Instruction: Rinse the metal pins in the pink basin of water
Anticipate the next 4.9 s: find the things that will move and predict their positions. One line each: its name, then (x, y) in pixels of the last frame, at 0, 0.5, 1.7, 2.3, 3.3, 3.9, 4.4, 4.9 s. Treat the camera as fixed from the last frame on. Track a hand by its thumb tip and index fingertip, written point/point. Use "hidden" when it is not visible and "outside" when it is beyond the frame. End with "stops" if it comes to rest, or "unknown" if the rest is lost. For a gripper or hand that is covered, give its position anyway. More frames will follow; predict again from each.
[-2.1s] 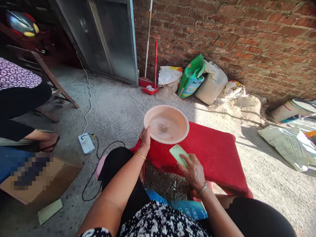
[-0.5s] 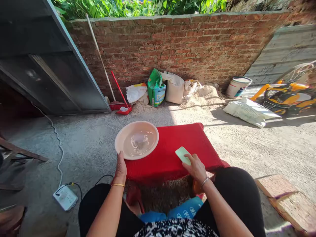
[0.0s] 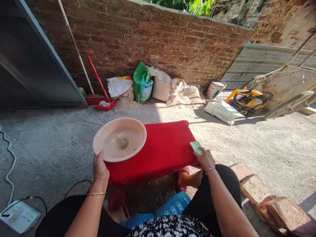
light green scrub brush: (197, 148) (205, 155) (186, 139) (182, 138) (130, 172) (162, 158) (171, 152) (174, 149)
right hand: (194, 151)/(198, 148) (201, 159)/(205, 156) (186, 143)/(188, 140) (180, 143)/(183, 139) (133, 181)/(132, 173) (160, 164)/(162, 158) (168, 158)/(171, 153) (171, 154)/(173, 151)

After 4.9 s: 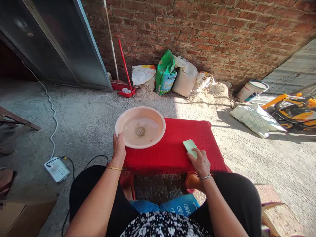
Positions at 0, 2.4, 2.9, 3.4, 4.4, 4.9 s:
light green scrub brush: (191, 149) (187, 123) (211, 136) (204, 133) (197, 125) (187, 121)
right hand: (186, 153)/(189, 150) (186, 128)/(189, 125) (210, 139)/(214, 137) (204, 139)/(207, 135) (196, 126)/(200, 125) (184, 124)/(188, 122)

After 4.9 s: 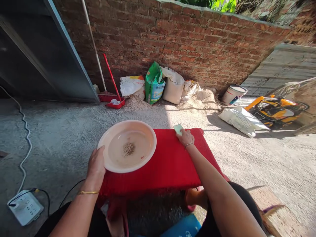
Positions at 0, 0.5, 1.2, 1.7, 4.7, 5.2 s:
light green scrub brush: (179, 130) (188, 139) (207, 149) (208, 148) (141, 180) hidden
left hand: (104, 147)/(106, 146) (105, 148)/(106, 145) (108, 147)/(107, 144) (111, 141)/(112, 139) unknown
right hand: (176, 134)/(180, 132) (187, 144)/(190, 142) (205, 152)/(209, 149) (204, 151)/(210, 149) (140, 190)/(143, 179) unknown

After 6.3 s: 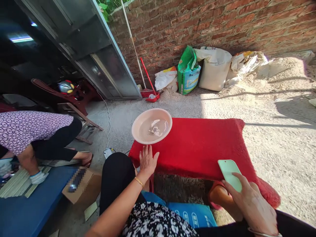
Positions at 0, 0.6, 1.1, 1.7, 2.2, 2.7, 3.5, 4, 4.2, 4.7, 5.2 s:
light green scrub brush: (231, 175) (233, 176) (234, 172) (179, 163) (210, 166) (239, 173) (250, 170) (232, 155) (265, 163) (261, 162) (258, 158)
left hand: (158, 154)/(151, 147) (207, 205)/(211, 183) (175, 174)/(172, 153) (167, 156)/(171, 151) (172, 156)/(174, 148) stops
right hand: (230, 192)/(223, 182) (231, 190)/(227, 180) (226, 177)/(236, 171) (178, 168)/(180, 159) (202, 170)/(209, 163) (230, 176)/(240, 172) (240, 173)/(248, 168) (230, 162)/(235, 155) (249, 164)/(260, 160) (248, 162)/(257, 159) (246, 159)/(253, 156)

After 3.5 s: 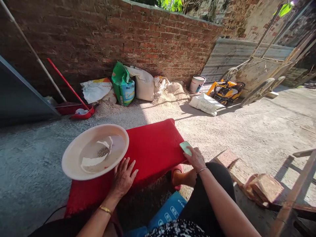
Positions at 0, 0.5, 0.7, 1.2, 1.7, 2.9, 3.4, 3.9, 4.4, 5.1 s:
light green scrub brush: (187, 148) (176, 143) (190, 141) (188, 141) (187, 140) (162, 146) (168, 144) (177, 142) (180, 142) (170, 147)
right hand: (184, 153)/(185, 148) (177, 149)/(178, 143) (185, 145)/(188, 140) (184, 144)/(186, 140) (183, 143)/(185, 139) (163, 152)/(163, 146) (166, 150)/(167, 145) (172, 147)/(174, 142) (176, 146)/(178, 142) (172, 151)/(173, 146)

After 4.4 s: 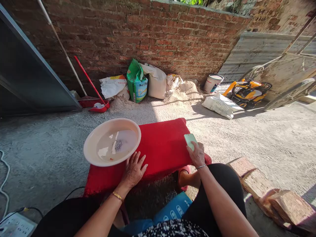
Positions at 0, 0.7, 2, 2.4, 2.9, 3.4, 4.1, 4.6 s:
light green scrub brush: (191, 142) (181, 146) (197, 143) (190, 142) (164, 148) (167, 147) (165, 143) (164, 142)
right hand: (187, 146)/(189, 142) (182, 151)/(183, 146) (191, 147)/(194, 143) (185, 147)/(187, 143) (163, 155)/(163, 149) (166, 153)/(167, 148) (161, 147)/(165, 144) (160, 145)/(162, 142)

